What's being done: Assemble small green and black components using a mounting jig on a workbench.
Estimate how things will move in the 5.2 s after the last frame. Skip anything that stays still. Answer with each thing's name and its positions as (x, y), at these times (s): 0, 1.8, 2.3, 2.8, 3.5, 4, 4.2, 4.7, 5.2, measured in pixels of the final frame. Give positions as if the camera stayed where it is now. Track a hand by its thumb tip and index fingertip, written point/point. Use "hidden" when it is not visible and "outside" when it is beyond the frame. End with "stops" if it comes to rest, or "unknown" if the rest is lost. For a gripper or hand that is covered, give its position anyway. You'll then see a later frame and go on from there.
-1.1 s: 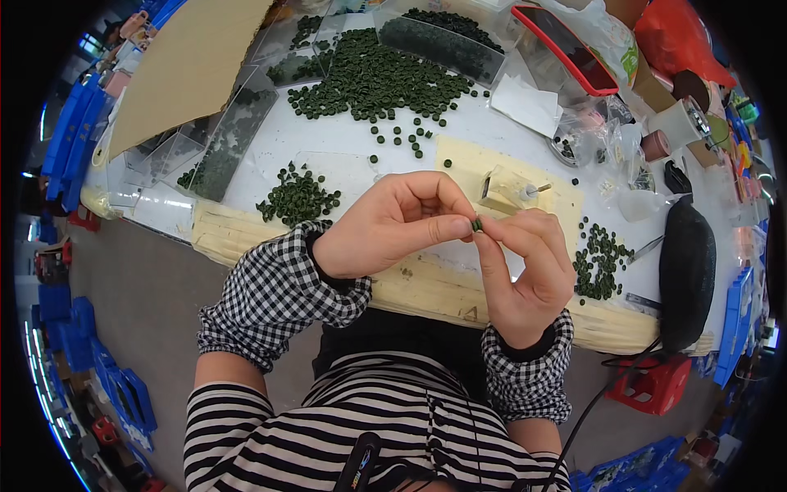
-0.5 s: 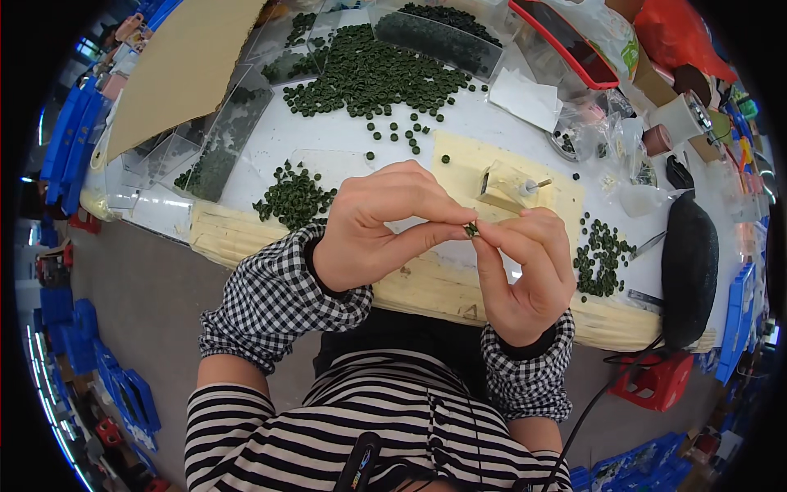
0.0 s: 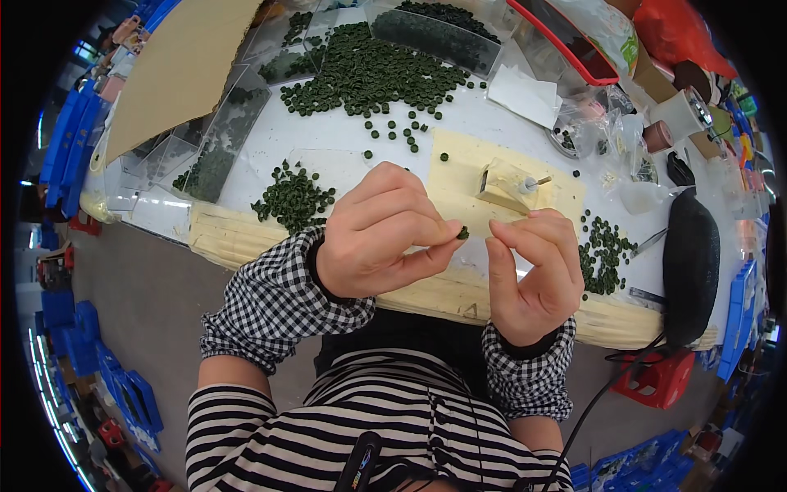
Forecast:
small green round component: (462, 232) (429, 166) (442, 177) (444, 198) (444, 203) (445, 196) (446, 204) (444, 203) (448, 198)
left hand: (445, 238)/(453, 226) (416, 173)/(427, 154) (423, 186)/(438, 158) (426, 211)/(428, 186) (430, 217)/(440, 196) (432, 212)/(444, 179) (433, 218)/(439, 195) (424, 205)/(445, 186) (426, 194)/(441, 142)

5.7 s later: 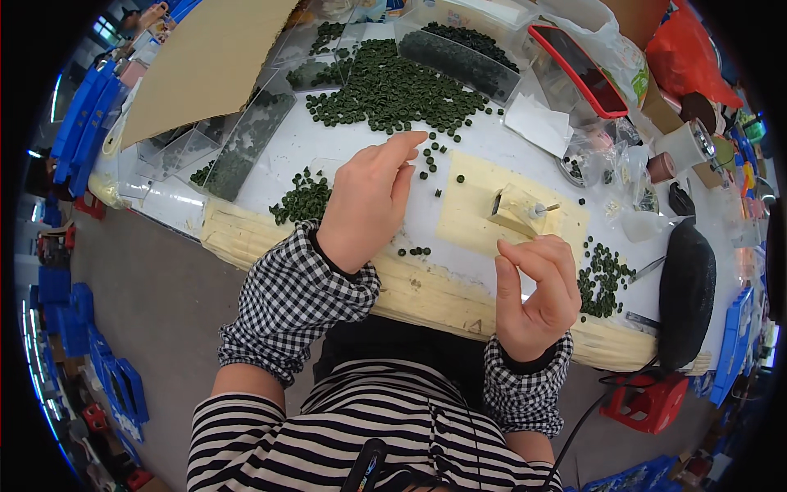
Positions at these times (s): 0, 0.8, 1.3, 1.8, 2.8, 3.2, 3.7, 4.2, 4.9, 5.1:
small green round component: hidden hidden hidden (513, 233) (505, 238) (505, 237) (500, 232) (497, 232) (504, 242) (508, 255)
glue needle with wooden handle: (551, 208) (551, 208) (551, 208) (551, 208) (555, 229) (550, 229) (570, 211) (545, 199) stops
left hand: (406, 170)/(419, 139) (417, 261)/(424, 248) (432, 274)/(439, 265) (498, 238)/(518, 228) (489, 240)/(508, 224) (489, 239)/(508, 223) (483, 233)/(502, 217) (480, 236)/(500, 218) (491, 247)/(505, 230) (496, 258)/(507, 243)
right hand: (497, 256)/(504, 246) (503, 259)/(512, 262) (545, 262)/(551, 264) (560, 217)/(565, 203) (561, 233)/(554, 222) (554, 233)/(550, 222) (571, 218)/(577, 210) (553, 296)/(559, 288) (544, 273)/(553, 262) (530, 272)/(541, 255)

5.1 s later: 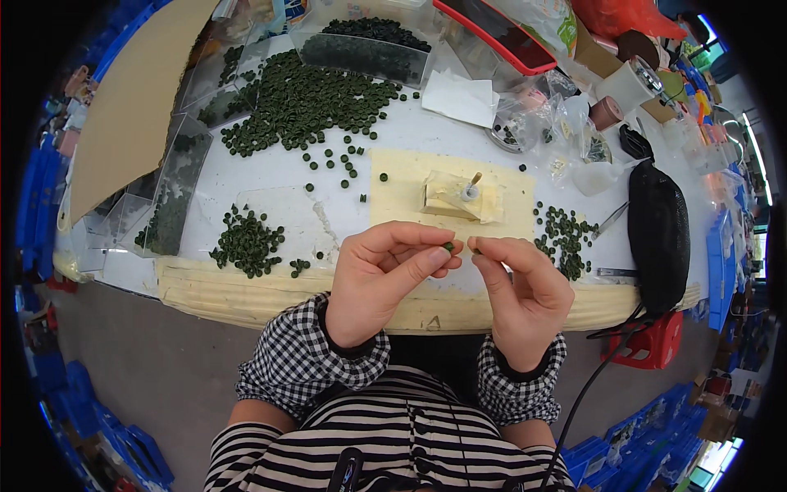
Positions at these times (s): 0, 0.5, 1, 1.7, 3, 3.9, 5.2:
small green round component: (448, 247) (454, 254) (454, 253) (452, 251) (455, 252) (457, 259) (458, 261)
small dark green cap: (477, 251) (465, 249) (462, 249) (456, 249) (457, 252) (459, 259) (461, 261)
left hand: (435, 253)/(444, 234) (439, 265)/(449, 242) (439, 265)/(449, 242) (435, 256)/(446, 239) (441, 261)/(450, 243) (441, 269)/(449, 253) (442, 269)/(454, 251)
right hand: (476, 259)/(483, 240) (463, 261)/(468, 247) (460, 262)/(468, 247) (453, 269)/(460, 247) (459, 270)/(461, 250) (459, 280)/(461, 255) (457, 278)/(463, 255)

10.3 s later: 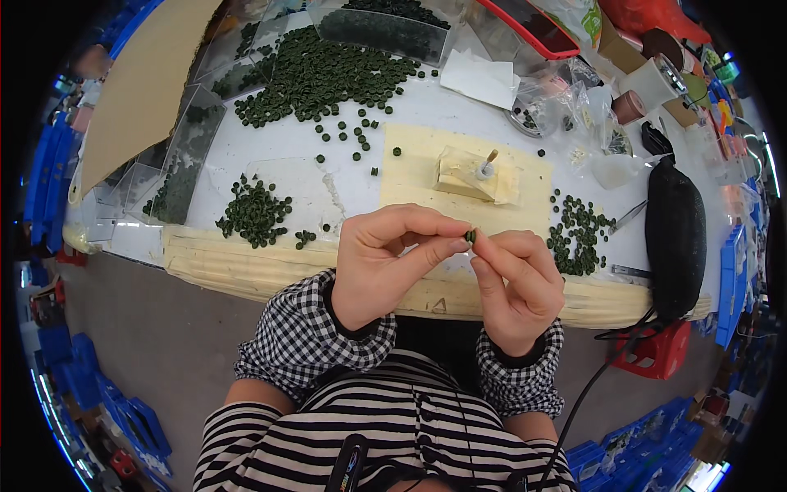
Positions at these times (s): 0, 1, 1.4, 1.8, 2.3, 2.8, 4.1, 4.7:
small green round component: (470, 236) (385, 201) stops
small dark green cap: (472, 236) (385, 201) stops
glue needle with wooden handle: (492, 157) (492, 157) (492, 157) (492, 157) (492, 157) (499, 160) (520, 167) (499, 164)
left hand: (452, 249)/(461, 229) (345, 233)/(344, 210) (357, 238)/(360, 225) (357, 218)/(362, 203) (409, 188)/(437, 187) (419, 195)/(446, 187) (427, 210)/(446, 191) (427, 212)/(443, 194)
right hand: (471, 257)/(476, 231) (483, 249)/(491, 223) (482, 248)/(490, 222) (483, 244)/(489, 219) (519, 188)/(521, 168) (516, 166)/(523, 154) (525, 165)/(533, 165) (525, 268)/(530, 256)

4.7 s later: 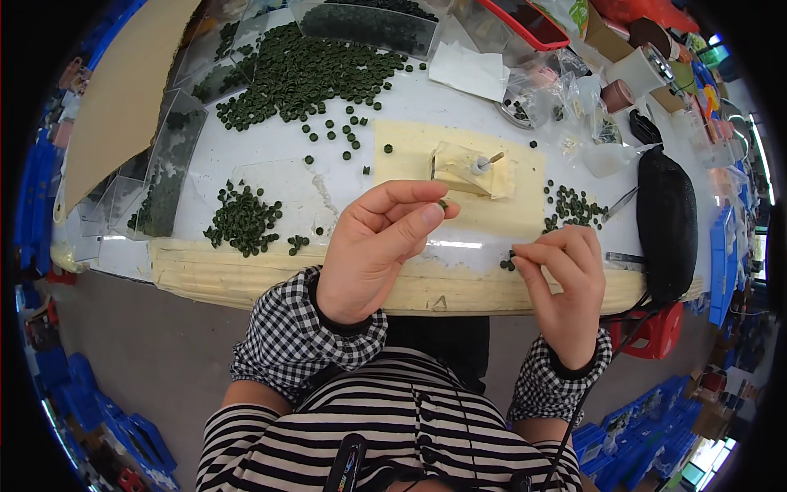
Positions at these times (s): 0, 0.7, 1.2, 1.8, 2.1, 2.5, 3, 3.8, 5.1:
small green round component: (441, 204) (457, 228) (459, 231) (460, 228) (459, 227) (460, 228) (460, 231) (464, 231) (465, 237)
small dark green cap: (512, 253) (481, 231) (466, 226) (465, 224) (463, 227) (464, 228) (463, 231) (467, 230) (468, 236)
left hand: (425, 210)/(440, 190) (444, 239)/(451, 216) (446, 244)/(451, 220) (444, 243)/(453, 223) (446, 244)/(453, 222) (444, 246)/(456, 221) (448, 243)/(455, 219) (448, 245)/(454, 224) (443, 248)/(452, 232)
right hand: (524, 262)/(529, 249) (485, 239)/(492, 230) (468, 236)/(473, 227) (467, 234)/(470, 226) (466, 238)/(471, 226) (462, 254)/(469, 229) (463, 261)/(468, 231) stops

